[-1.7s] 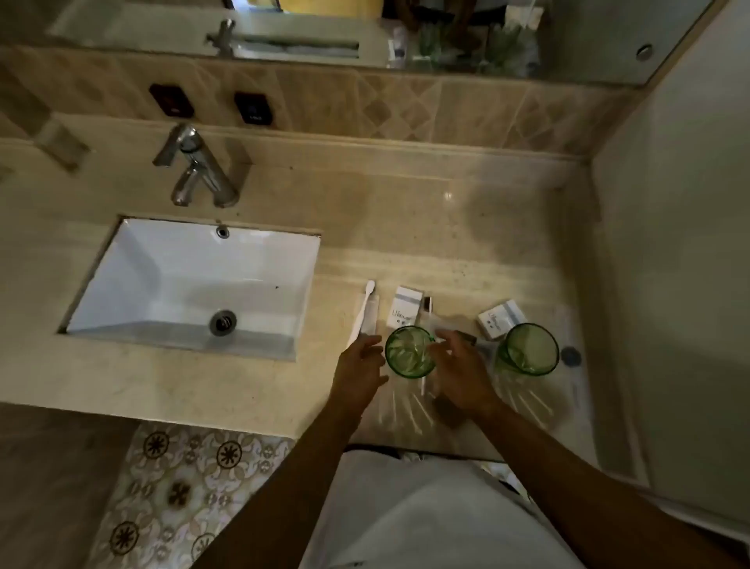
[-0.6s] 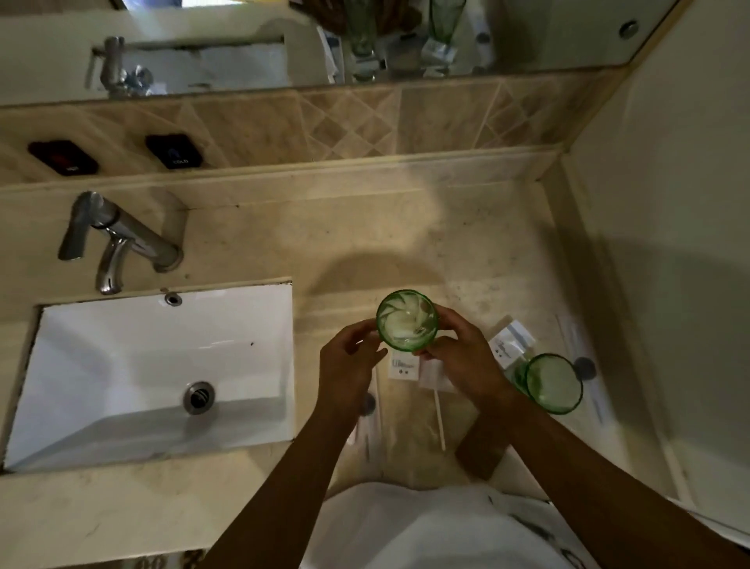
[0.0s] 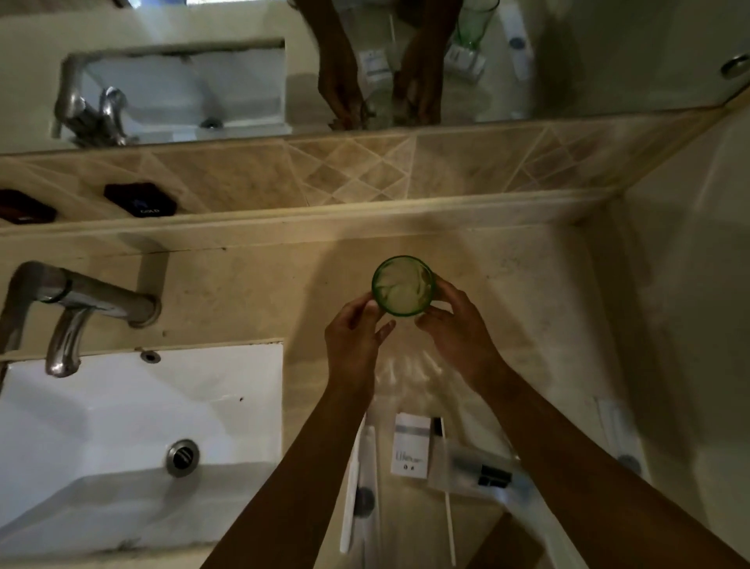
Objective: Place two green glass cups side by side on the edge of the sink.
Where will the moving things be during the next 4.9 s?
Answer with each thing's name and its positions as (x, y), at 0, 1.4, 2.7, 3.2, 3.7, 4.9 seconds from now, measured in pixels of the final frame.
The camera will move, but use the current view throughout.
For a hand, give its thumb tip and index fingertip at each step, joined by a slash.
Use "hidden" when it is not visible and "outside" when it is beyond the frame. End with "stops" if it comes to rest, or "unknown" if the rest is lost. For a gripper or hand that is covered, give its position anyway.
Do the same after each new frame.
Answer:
green glass cup: (403, 287) (318, 243) (311, 244) stops
green glass cup: (587, 505) (587, 505) (587, 505) (588, 507) (524, 386) (383, 244)
left hand: (373, 303)/(378, 294) (293, 263)/(295, 254) (493, 510)/(504, 507) (542, 530)/(578, 490) (482, 395)/(485, 383) (372, 290)/(356, 248)
right hand: (421, 320)/(420, 275) (332, 272)/(332, 231) (637, 535)/(633, 499) (589, 533)/(608, 496) (542, 425)/(558, 376) (396, 272)/(402, 240)

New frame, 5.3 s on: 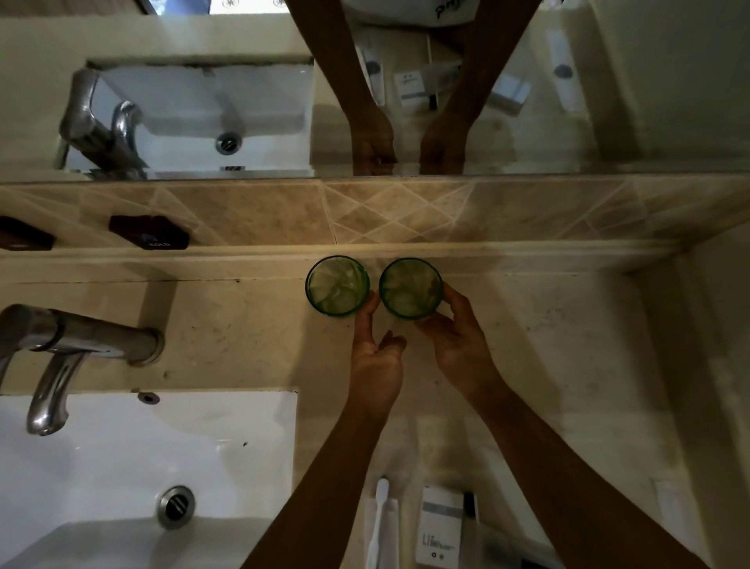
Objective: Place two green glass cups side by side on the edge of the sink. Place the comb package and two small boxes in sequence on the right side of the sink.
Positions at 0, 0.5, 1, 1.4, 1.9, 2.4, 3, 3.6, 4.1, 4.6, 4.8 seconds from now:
long translucent packet with round label: (679, 526) (679, 526) (679, 526) (679, 526) (679, 526) (679, 526) (679, 526) (656, 540) (602, 410) (600, 352) (605, 352)
left hand: (400, 341)/(380, 293) (399, 338)/(383, 290) (404, 339)/(391, 290) (400, 375)/(389, 332) (356, 538)/(359, 507) outside outside outside (649, 425)/(646, 418) (613, 344)/(605, 358) (600, 356)/(599, 336)
right hand: (422, 316)/(433, 283) (420, 316)/(431, 280) (428, 315)/(440, 278) (456, 364)/(463, 326) (523, 566)/(515, 552) outside outside outside (654, 499)/(656, 486) (631, 410)/(646, 392) (617, 430)/(631, 405)

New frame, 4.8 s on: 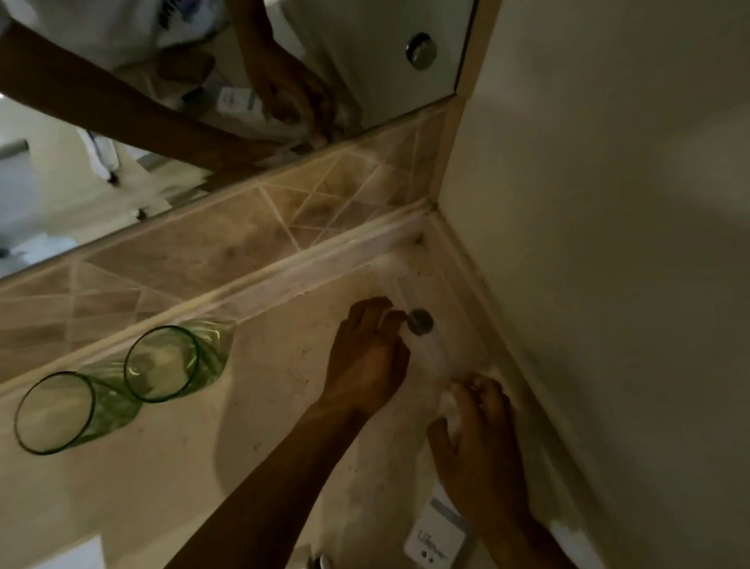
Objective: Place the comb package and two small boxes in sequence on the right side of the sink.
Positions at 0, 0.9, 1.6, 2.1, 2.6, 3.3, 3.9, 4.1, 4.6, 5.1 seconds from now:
long translucent packet with round label: (424, 330) (442, 309) stops
long translucent packet with round label: outside outside outside outside outside outside outside outside (385, 391) (396, 345)
left hand: (405, 343)/(402, 321) (424, 337)/(419, 295) (408, 363)/(394, 324) outside outside outside outside outside (381, 389)/(376, 383) (376, 361)/(367, 335)
right hand: (435, 417)/(445, 382) (413, 398)/(437, 352) (434, 432)/(440, 397) outside outside outside outside outside (407, 414)/(408, 402) (416, 390)/(420, 371)

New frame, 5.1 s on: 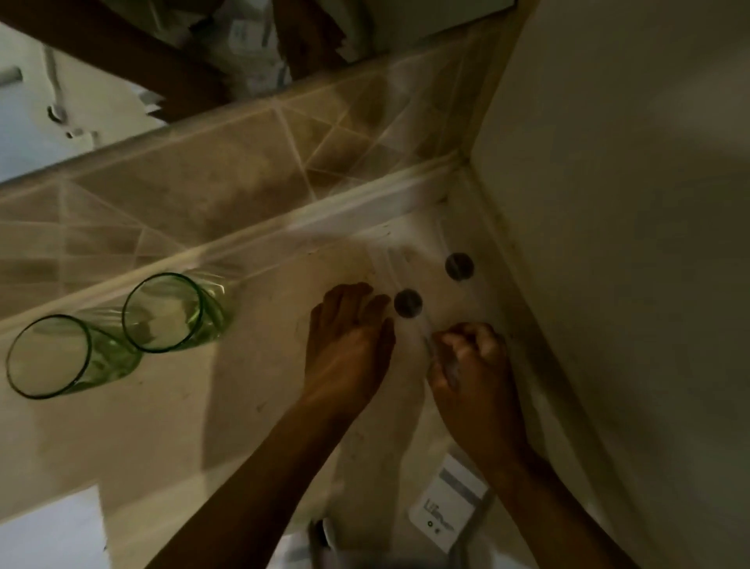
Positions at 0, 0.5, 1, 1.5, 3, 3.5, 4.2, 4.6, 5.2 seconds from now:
long translucent packet with round label: (411, 311) (415, 296) (414, 293) (418, 289) (421, 271) stops
small white box: (449, 502) (449, 502) (449, 502) (449, 502) (445, 499) (422, 484) (349, 371) (342, 327) (354, 265)
left hand: (390, 326)/(381, 298) (407, 327)/(399, 278) (414, 324)/(398, 273) (418, 324)/(402, 271) outside/(379, 543) (387, 506)/(388, 472) (336, 406)/(325, 384) (329, 359)/(330, 329) (342, 297)/(341, 272)
right hand: (430, 359)/(435, 339) (415, 370)/(423, 329) (415, 360)/(423, 320) (420, 356)/(432, 315) (460, 523)/(487, 463) (450, 496)/(456, 461) (366, 377)/(375, 329) (362, 356)/(364, 321) (365, 307)/(374, 266)

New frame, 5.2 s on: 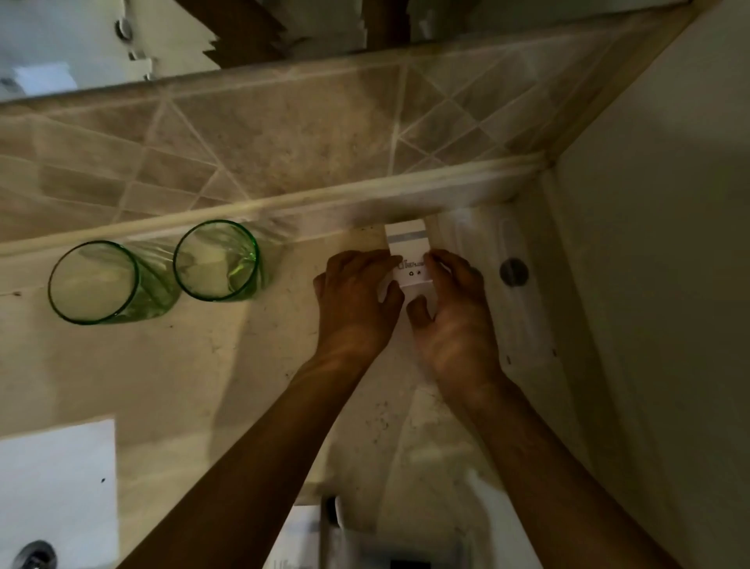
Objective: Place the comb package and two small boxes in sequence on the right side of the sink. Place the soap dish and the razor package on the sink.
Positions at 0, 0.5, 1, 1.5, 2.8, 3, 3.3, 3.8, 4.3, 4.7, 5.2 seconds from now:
small white box: (410, 251) (408, 246) (407, 248) (407, 248) (407, 248) (407, 248) (406, 245) (408, 243) (407, 242) (404, 274) (404, 274)
small white box: (298, 537) (298, 537) (298, 537) (294, 547) (359, 314) (363, 294) (366, 292) (369, 255) (368, 252) (366, 275) (366, 275)
left hand: (393, 281)/(394, 256) (389, 281)/(393, 248) (311, 382)/(317, 354) (252, 565)/(249, 532) (342, 335)/(340, 312) (340, 316)/(336, 292) (368, 335)/(358, 292) (373, 292)/(365, 253) (372, 289)/(359, 246) (358, 343)/(330, 291) (283, 499)/(275, 455)
right hand: (414, 296)/(430, 256) (408, 291)/(431, 248) (412, 388)/(407, 359) (307, 551)/(312, 497) (374, 330)/(377, 307) (380, 315)/(382, 291) (399, 306)/(407, 265) (402, 291)/(408, 256) (403, 281)/(402, 259) (434, 330)/(425, 314) outside/(388, 556)

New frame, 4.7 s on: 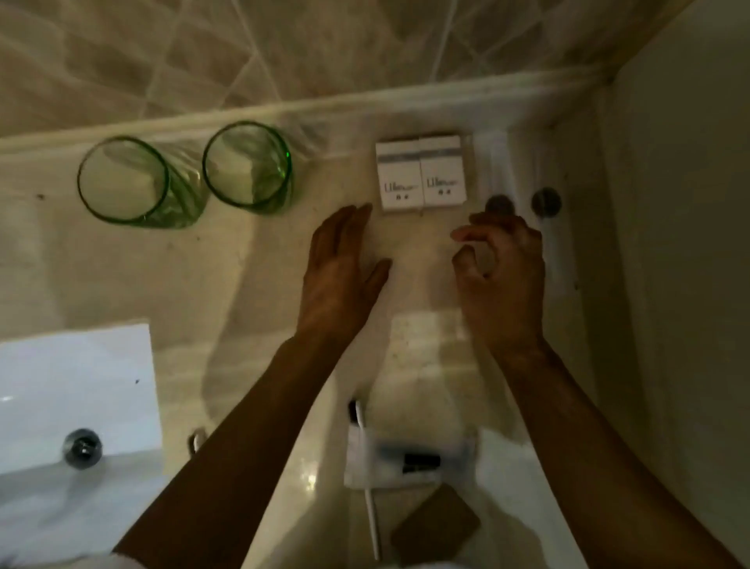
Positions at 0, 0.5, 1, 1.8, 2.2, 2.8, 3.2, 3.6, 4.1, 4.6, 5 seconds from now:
brown soap box: (435, 526) (435, 526) (434, 519) (447, 360) (431, 330) (420, 154) stops
razor packet with black label: (410, 459) (410, 459) (410, 459) (410, 459) (410, 459) (410, 459) (410, 459) (410, 459) (410, 459) (416, 419) (372, 298)
left hand: (384, 262)/(358, 208) (308, 398)/(301, 361) (312, 406)/(306, 361) (331, 324)/(321, 276) (334, 326)/(321, 276) (333, 326)/(320, 273) (333, 326)/(322, 273) (332, 326)/(322, 276) (331, 326)/(319, 277) (327, 323)/(320, 272) (329, 323)/(319, 271)
right hand: (462, 250)/(455, 234) (413, 466)/(404, 447) (450, 566)/(431, 507) (462, 364)/(455, 345) (430, 359)/(429, 305) (431, 186)/(426, 154) (429, 184)/(422, 155) (430, 185)/(425, 153) (406, 320)/(403, 304) (409, 441)/(415, 415) (359, 298)/(382, 263)

